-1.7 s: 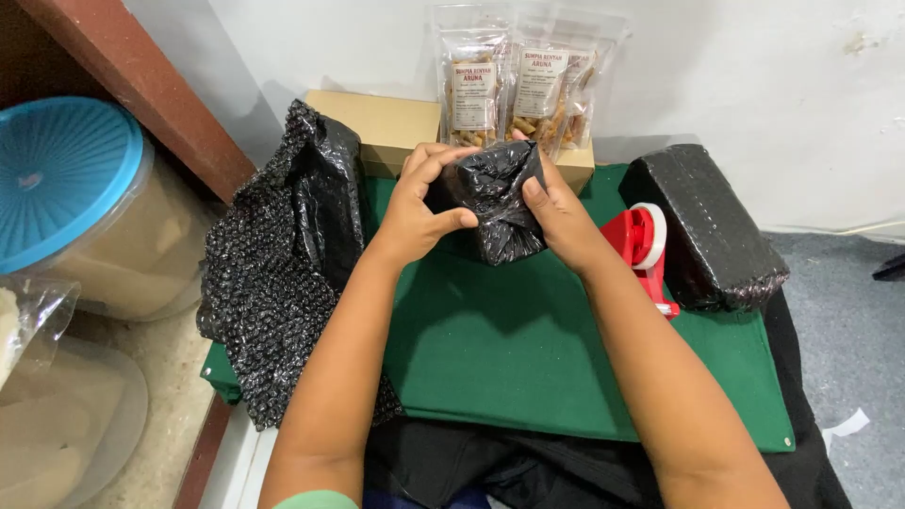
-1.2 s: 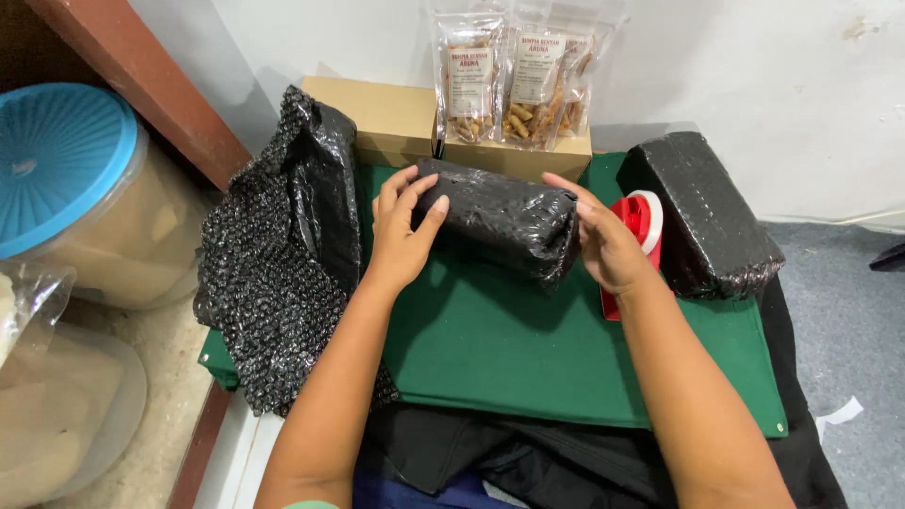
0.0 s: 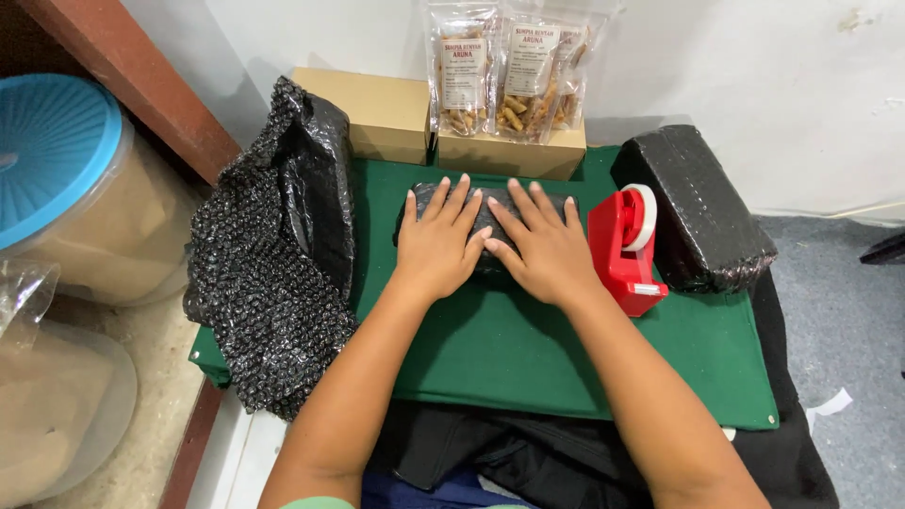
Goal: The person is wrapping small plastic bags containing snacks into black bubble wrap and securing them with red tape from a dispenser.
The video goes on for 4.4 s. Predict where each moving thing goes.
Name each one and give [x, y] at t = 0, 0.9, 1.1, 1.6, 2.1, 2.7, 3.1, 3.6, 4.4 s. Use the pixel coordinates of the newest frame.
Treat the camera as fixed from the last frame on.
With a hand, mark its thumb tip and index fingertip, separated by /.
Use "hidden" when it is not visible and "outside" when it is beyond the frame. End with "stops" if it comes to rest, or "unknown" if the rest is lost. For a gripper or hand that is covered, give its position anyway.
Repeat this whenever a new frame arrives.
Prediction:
black wrapped box: [488, 226] [502, 229] [502, 242] [496, 278] [494, 272] [492, 229] [490, 229] [502, 217] [499, 212]
left hand: [486, 228]/[476, 195] [401, 183]/[387, 162] [424, 195]/[420, 177] [466, 239]/[460, 211] [468, 250]/[441, 207] [495, 229]/[488, 192] [477, 214]/[445, 178] [391, 185]/[389, 166] [407, 184]/[405, 165]
right hand: [492, 241]/[493, 205] [630, 188]/[611, 179] [597, 201]/[590, 198] [534, 233]/[532, 217] [527, 256]/[532, 223] [497, 242]/[507, 200] [501, 253]/[519, 203] [616, 191]/[607, 174] [606, 201]/[600, 193]

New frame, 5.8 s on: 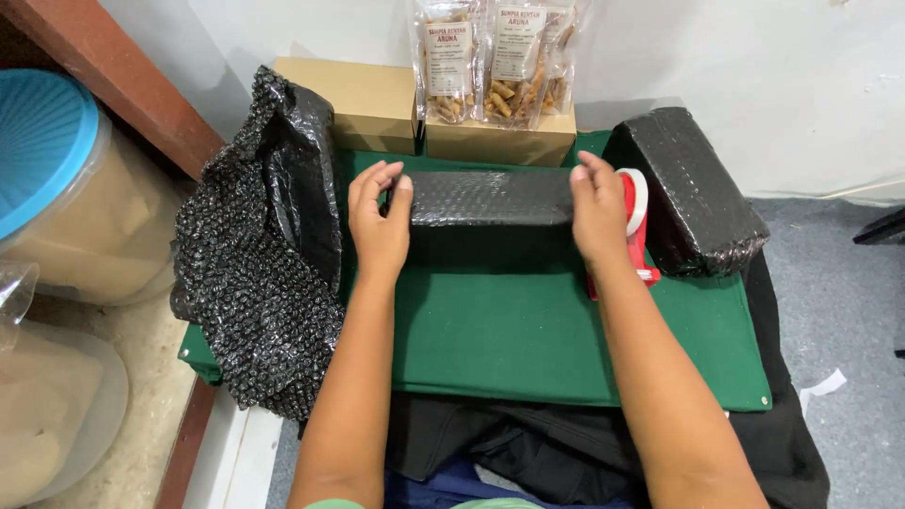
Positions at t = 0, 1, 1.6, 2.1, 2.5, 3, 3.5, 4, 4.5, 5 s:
black wrapped box: [489, 212] [477, 213] [515, 199] [745, 131] [747, 163] [726, 155] [720, 150] stops
red tape dispenser: [632, 232] [632, 232] [632, 232] [632, 232] [632, 232] [632, 232] [632, 232] [625, 237] [616, 228] [586, 197]
left hand: [405, 184]/[399, 168] [402, 203]/[382, 183] [415, 170]/[404, 148] [695, 166]/[648, 112] [743, 239]/[714, 179] [720, 257]/[674, 198] [711, 244]/[664, 192] [629, 228]/[591, 211] [636, 236]/[580, 222] [621, 212]/[567, 170]
right hand: [579, 175]/[581, 155] [553, 202]/[574, 188] [586, 212]/[617, 163] [821, 191]/[845, 186] [830, 204]/[843, 214] [833, 217]/[788, 232] [816, 213]/[759, 222] [747, 270]/[719, 276] [648, 274]/[645, 252] [638, 248]/[645, 222]

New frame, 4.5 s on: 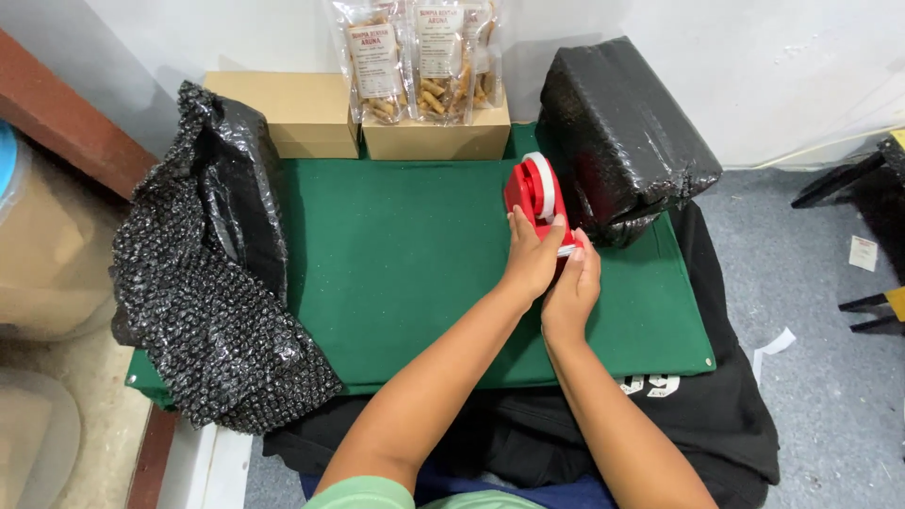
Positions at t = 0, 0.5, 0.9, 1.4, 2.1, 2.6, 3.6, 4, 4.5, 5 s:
red tape dispenser: [540, 209] [508, 182] [504, 191] [504, 191] [504, 191] [517, 194] [508, 198] stops
pile of black bubble wrap sheets: [211, 259] [211, 259] [211, 259] [211, 259] [211, 259] [211, 259] [211, 259] [214, 258] [264, 229] [317, 228]
small black bubble wrap sheet: hidden hidden hidden hidden hidden hidden hidden hidden [308, 158] [473, 219]
left hand: [563, 216]/[517, 209] [546, 194]/[493, 159] [644, 218]/[607, 163] [630, 236]/[630, 187] [535, 203]/[523, 158] [506, 208]/[481, 192] [377, 243]/[337, 202] [239, 261]/[193, 233] [351, 219]/[333, 196] [457, 253]/[453, 226]
right hand: [581, 251]/[578, 231] [564, 227]/[568, 202] [692, 173]/[716, 151] [712, 161]/[720, 132] [569, 193]/[570, 174] [515, 242]/[550, 211] [423, 282]/[409, 246] [421, 277]/[412, 263] [431, 262]/[423, 246] [499, 227]/[492, 225]

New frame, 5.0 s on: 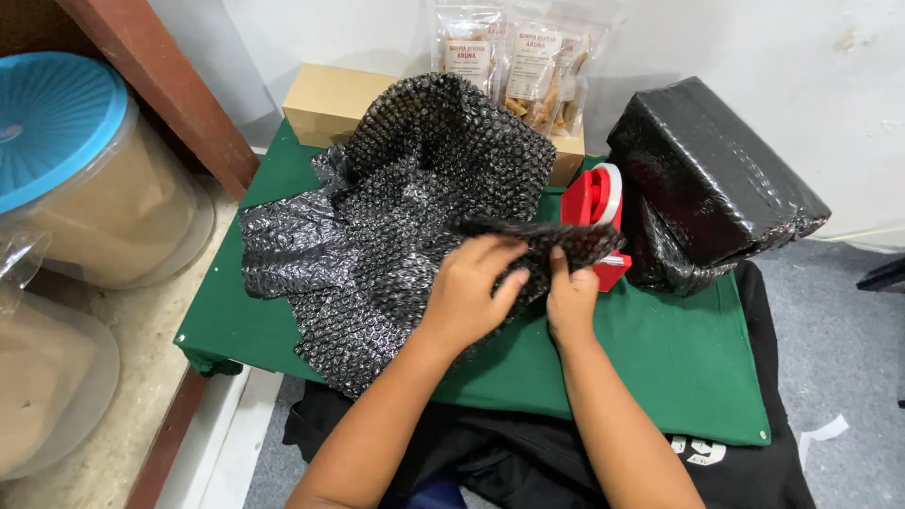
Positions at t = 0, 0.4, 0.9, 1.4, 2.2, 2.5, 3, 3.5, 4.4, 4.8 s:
pile of black bubble wrap sheets: [396, 226] [392, 228] [312, 236] [289, 229] [269, 232] stops
small black bubble wrap sheet: [540, 243] [572, 236] [514, 255] [512, 253] [511, 244] [479, 215] [494, 247] [469, 255] [481, 262] [481, 262]
left hand: [528, 274]/[529, 247] [421, 243]/[396, 219] [345, 249]/[311, 230] [417, 256]/[395, 223] [497, 252]/[494, 219] [460, 244]/[462, 220] [439, 249]/[415, 211] [485, 274]/[467, 240] [417, 173]/[413, 153] [428, 181]/[426, 162]
right hand: [559, 256]/[551, 253] [593, 267]/[600, 265] [533, 263]/[594, 228] [539, 274]/[531, 252] [566, 264]/[572, 220] [554, 258]/[574, 220] [538, 265]/[556, 223] [487, 298]/[485, 265] [506, 268]/[503, 247] [485, 140]/[492, 117]

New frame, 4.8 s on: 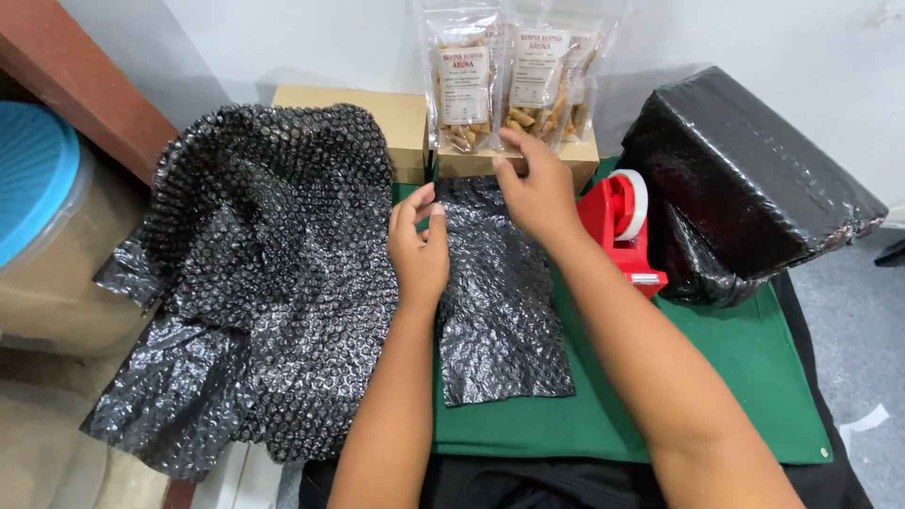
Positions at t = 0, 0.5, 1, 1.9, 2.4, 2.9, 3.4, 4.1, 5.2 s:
clear labeled snack bag: [464, 83] [452, 90] [471, 201] [519, 265] [525, 266] [520, 266] [523, 277] stops
left hand: [436, 211]/[432, 190] [417, 205]/[407, 183] [437, 202]/[403, 187] [498, 221]/[501, 222] [503, 225]/[506, 215] [505, 234]/[498, 203] [514, 240]/[500, 198] [511, 233]/[506, 230] [512, 229]/[520, 222]
right hand: [497, 160]/[501, 132] [460, 132]/[484, 124] [508, 212]/[525, 207] [550, 224]/[543, 216] [538, 235]/[545, 223] [532, 247]/[551, 192] [540, 244]/[548, 221] [543, 242]/[551, 229] [547, 234]/[539, 243]

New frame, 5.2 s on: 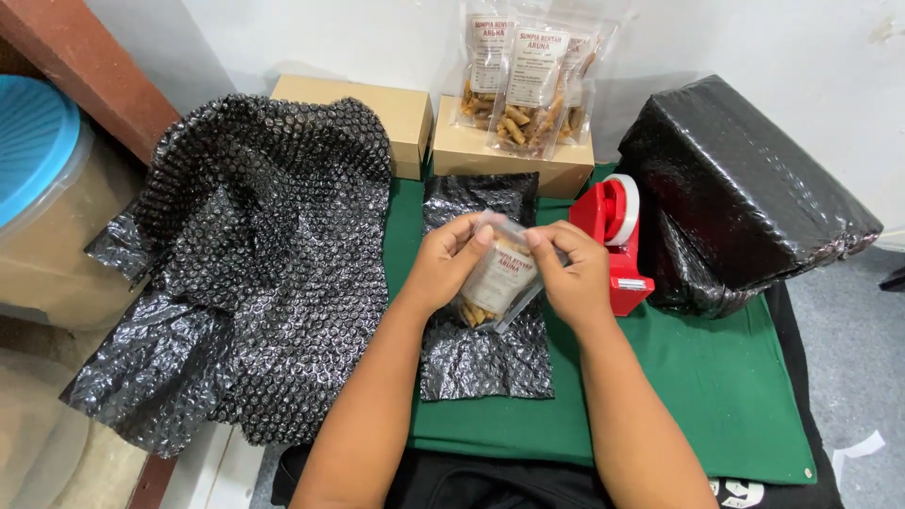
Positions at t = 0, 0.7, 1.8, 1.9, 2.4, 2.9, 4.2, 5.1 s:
clear labeled snack bag: [499, 274] [489, 246] [490, 323] [490, 323] [496, 323] [493, 328] [485, 323] [485, 324]
left hand: [494, 225]/[505, 219] [471, 211]/[446, 203] [463, 337]/[466, 306] [464, 343]/[469, 316] [465, 348]/[470, 317] [463, 355]/[468, 324] [463, 354]/[467, 321] [458, 343]/[467, 319]
right hand: [530, 233]/[522, 241] [542, 239]/[537, 224] [540, 323]/[537, 302] [539, 324]/[537, 307] [548, 321]/[544, 308] [541, 324]/[541, 314] [512, 356]/[521, 355] [493, 375]/[493, 359]

